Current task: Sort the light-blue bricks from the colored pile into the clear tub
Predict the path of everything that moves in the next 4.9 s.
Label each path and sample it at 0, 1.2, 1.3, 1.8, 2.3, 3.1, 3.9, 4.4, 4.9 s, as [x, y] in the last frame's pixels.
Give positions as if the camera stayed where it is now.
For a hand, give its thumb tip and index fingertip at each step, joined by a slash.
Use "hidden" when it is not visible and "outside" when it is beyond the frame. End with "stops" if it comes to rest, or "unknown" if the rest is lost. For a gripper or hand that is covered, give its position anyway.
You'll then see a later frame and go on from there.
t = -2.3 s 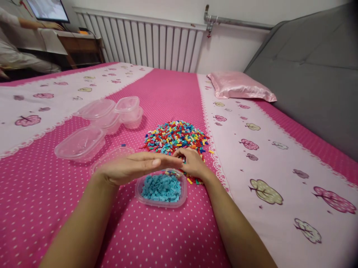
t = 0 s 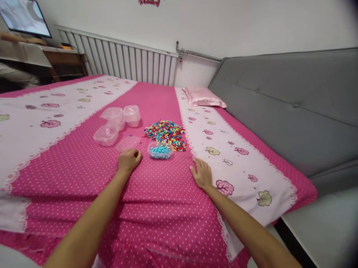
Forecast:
left hand: [140, 152]/[137, 155] [139, 151]/[138, 154] [140, 151]/[138, 155] [136, 128]/[135, 131] [145, 113]/[144, 114] [152, 131]/[153, 132] stops
right hand: [192, 167]/[193, 160] [185, 163]/[187, 159] [185, 163]/[186, 158] [179, 140]/[178, 139] [164, 128]/[162, 125] [165, 127]/[164, 126] [165, 131]/[163, 131] [164, 135]/[162, 134] [162, 133]/[161, 133]

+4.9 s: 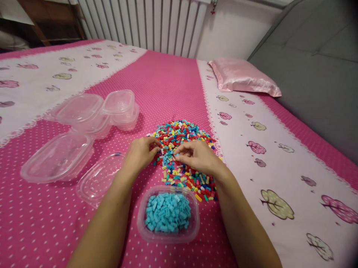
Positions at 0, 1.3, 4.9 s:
left hand: [159, 148]/[161, 147] [158, 149]/[161, 147] [144, 144]/[138, 142]
right hand: [177, 156]/[175, 155] [193, 154]/[188, 147] [180, 179]/[177, 178]

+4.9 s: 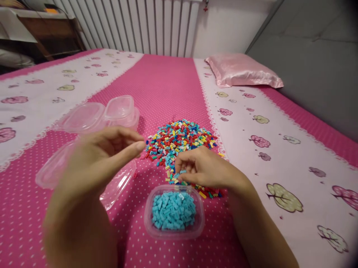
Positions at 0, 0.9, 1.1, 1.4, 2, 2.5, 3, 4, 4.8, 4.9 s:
left hand: [143, 146]/[139, 144] [156, 161]/[159, 160] [159, 160]/[161, 159] [163, 161]/[167, 158] [164, 160]/[165, 162] [157, 143]/[154, 141] [163, 147]/[162, 145] [164, 144]/[162, 144] [166, 157]/[169, 152] [166, 158]/[169, 152]
right hand: [182, 177]/[179, 177] [185, 215]/[182, 200] [184, 210]/[179, 196] [185, 150]/[186, 148] [187, 154]/[185, 152] stops

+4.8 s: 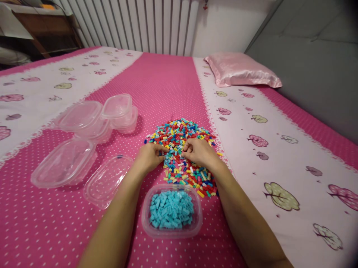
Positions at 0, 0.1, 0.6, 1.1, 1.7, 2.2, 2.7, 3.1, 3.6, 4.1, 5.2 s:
small bunch of light-blue bricks: hidden hidden hidden [160, 153] [153, 145] [156, 145] [158, 146] [161, 146] hidden hidden hidden
left hand: [164, 157]/[167, 152] [165, 157]/[168, 152] [162, 158]/[165, 155] [163, 157]/[161, 152] [164, 148]/[163, 147] [163, 160]/[165, 159] [165, 146]/[163, 147] [164, 138]/[172, 138] [197, 221]/[209, 209] [166, 155]/[175, 151] [166, 157]/[169, 159]

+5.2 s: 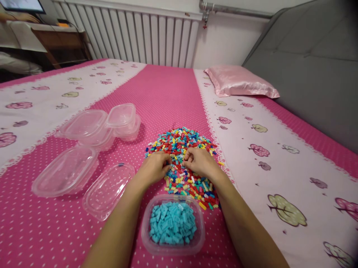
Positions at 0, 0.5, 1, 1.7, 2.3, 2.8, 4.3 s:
left hand: [168, 165]/[171, 167] [174, 158]/[170, 155] [170, 162]/[171, 160] [176, 162]/[180, 161] [174, 167]/[176, 168] [165, 156]/[166, 156] [175, 158]/[174, 160]

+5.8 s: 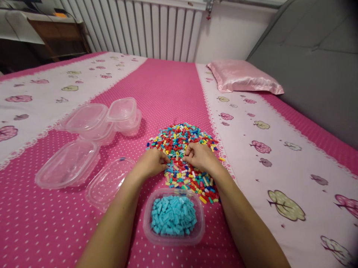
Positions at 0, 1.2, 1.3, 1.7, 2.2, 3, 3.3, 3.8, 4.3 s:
clear tub of light-blue bricks: [174, 217] [174, 217] [174, 217] [174, 217] [174, 217] [174, 217] [174, 217] [177, 218] [166, 233]
small bunch of light-blue bricks: hidden [160, 148] [160, 148] [164, 157] hidden hidden hidden hidden hidden
left hand: [165, 167]/[171, 166] [155, 138]/[167, 138] [156, 137]/[168, 138] [170, 144]/[183, 152] [172, 197]/[186, 178] [136, 209]/[140, 188] [144, 228]/[144, 196] [181, 261]/[164, 187] outside/[148, 208]
right hand: [185, 159]/[187, 157] [185, 159]/[187, 157] [185, 159]/[187, 157] [185, 159]/[187, 157] [186, 158]/[187, 157] [209, 211]/[222, 184] stops

